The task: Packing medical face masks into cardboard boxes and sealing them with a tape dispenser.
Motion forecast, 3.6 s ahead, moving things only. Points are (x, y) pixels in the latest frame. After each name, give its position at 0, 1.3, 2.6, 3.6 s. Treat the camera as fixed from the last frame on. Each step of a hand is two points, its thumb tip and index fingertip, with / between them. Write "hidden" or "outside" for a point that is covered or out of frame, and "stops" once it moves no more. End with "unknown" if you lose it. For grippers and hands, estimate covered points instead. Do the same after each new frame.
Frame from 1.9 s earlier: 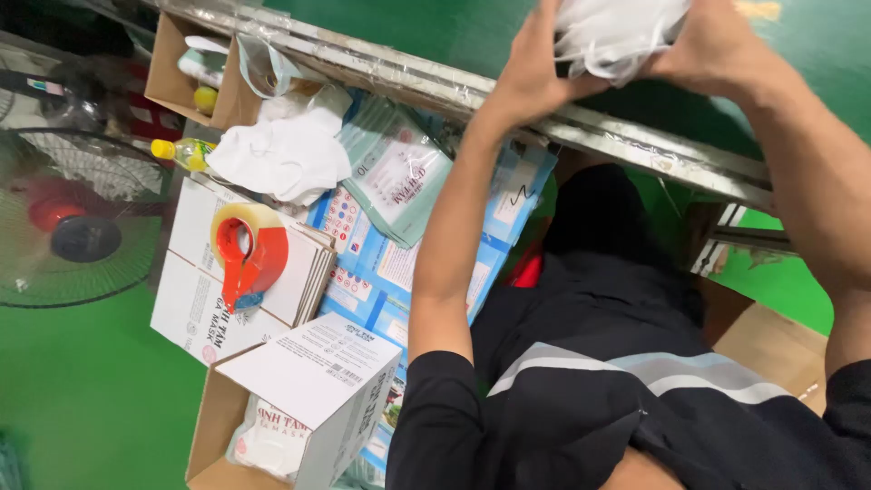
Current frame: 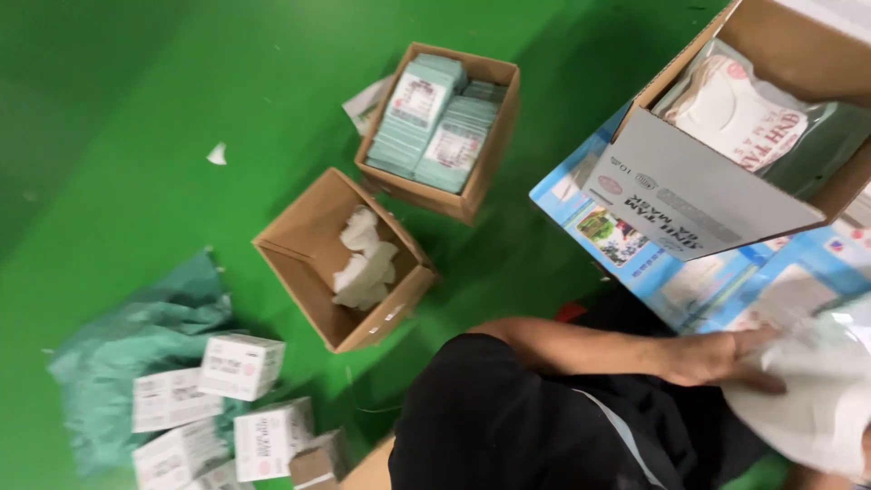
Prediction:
stack of white face masks: (803, 402) (756, 365) (851, 351) hidden
clear and green mask pouch: hidden outside (860, 348) (788, 259)
left hand: (768, 394)/(791, 344) (745, 350)/(736, 349) (796, 307)/(791, 301) (746, 249)/(761, 237)

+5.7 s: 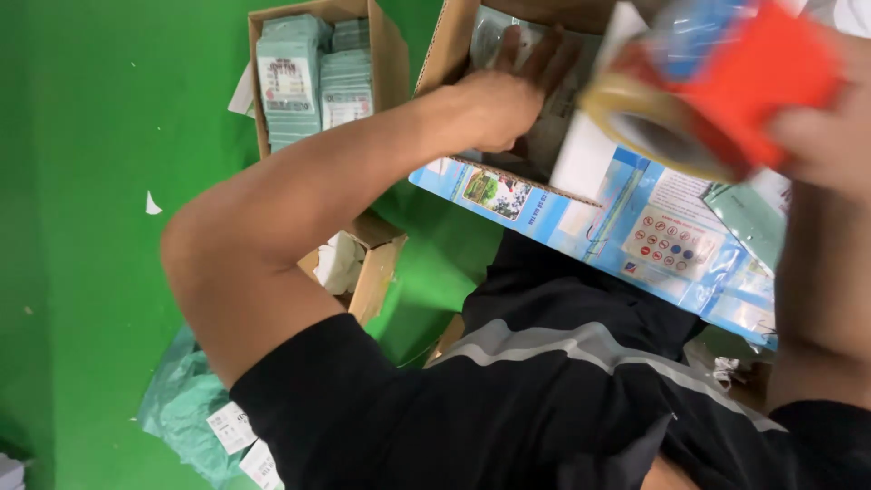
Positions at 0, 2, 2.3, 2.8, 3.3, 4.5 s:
white printed cardboard box: (531, 95) (561, 109) (545, 140) (561, 132) (587, 153) (563, 116)
red tape dispenser: (714, 88) hidden (667, 115) (681, 92) (651, 114) (781, 198)
left hand: (510, 139)/(567, 57) (520, 50)/(491, 51) (510, 85)/(579, 104) (530, 29)/(547, 57) (492, 98)/(498, 98) (499, 156)/(533, 24)

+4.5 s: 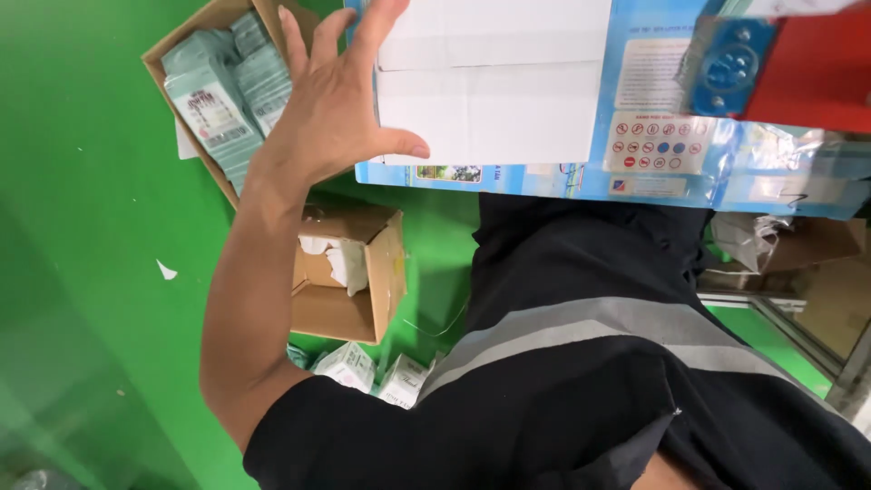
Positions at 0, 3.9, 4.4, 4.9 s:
red tape dispenser: (789, 68) hidden outside outside
white printed cardboard box: hidden (654, 111) (582, 132) (576, 173)
left hand: (425, 162)/outside (608, 207)/(599, 115) (578, 139)/(598, 77) unknown

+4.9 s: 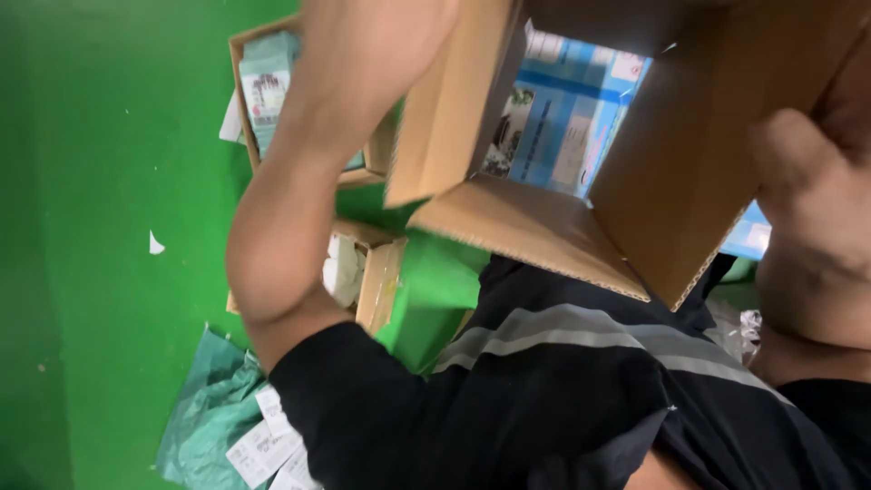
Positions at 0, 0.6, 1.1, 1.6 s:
right hand: (760, 95)/outside (729, 98)/(737, 56) (711, 162)/(692, 108) (696, 127)/(662, 115)

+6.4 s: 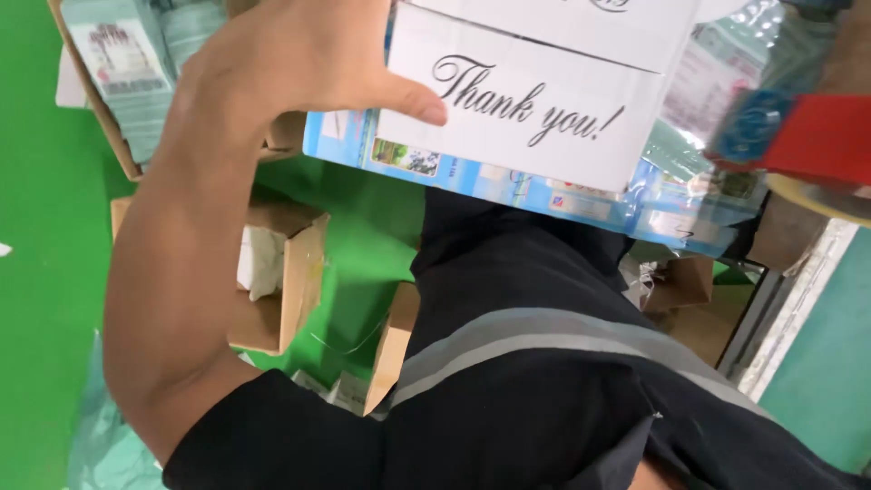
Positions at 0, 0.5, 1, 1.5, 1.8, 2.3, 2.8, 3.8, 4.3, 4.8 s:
white printed cardboard box: (531, 75) (488, 53) (513, 86) (557, 84) (520, 37) (480, 56) (485, 13) (476, 4) stops
left hand: (434, 115)/(398, 28) (571, 156)/(564, 138) (424, 85)/(381, 50) (375, 196)/(380, 91) (312, 40)/outside (301, 64)/(308, 43) (439, 120)/(438, 96) outside outside outside

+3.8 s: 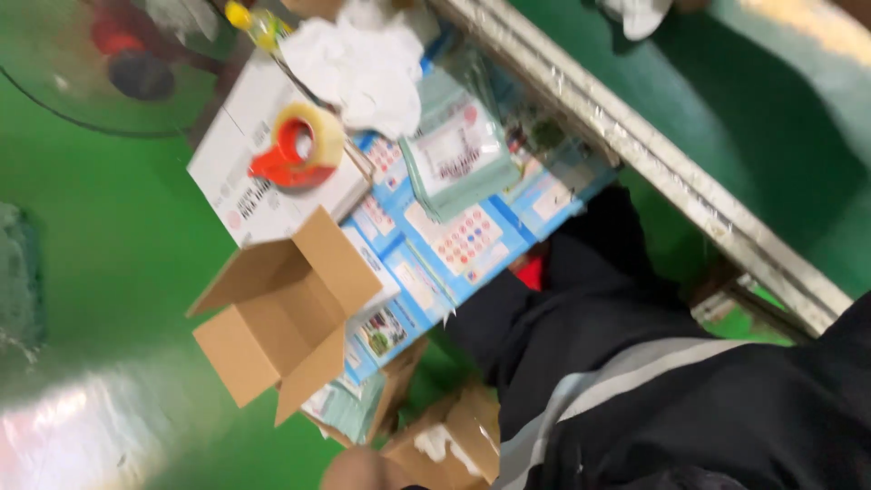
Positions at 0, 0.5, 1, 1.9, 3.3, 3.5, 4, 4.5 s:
stack of white face masks: hidden (714, 28) (730, 52) (741, 64) (495, 196) (505, 202) (504, 219) (506, 189)
clear and green mask pouch: (456, 150) (456, 150) (456, 150) (456, 150) (454, 169) (468, 166) (450, 176) (481, 159)
left hand: outside/(462, 349) (661, 323)/(674, 230) (705, 84)/(690, 40) (721, 94)/(707, 19) (469, 210)/(471, 195) (486, 205)/(494, 204) (485, 212)/(476, 201) (485, 203)/(495, 203)

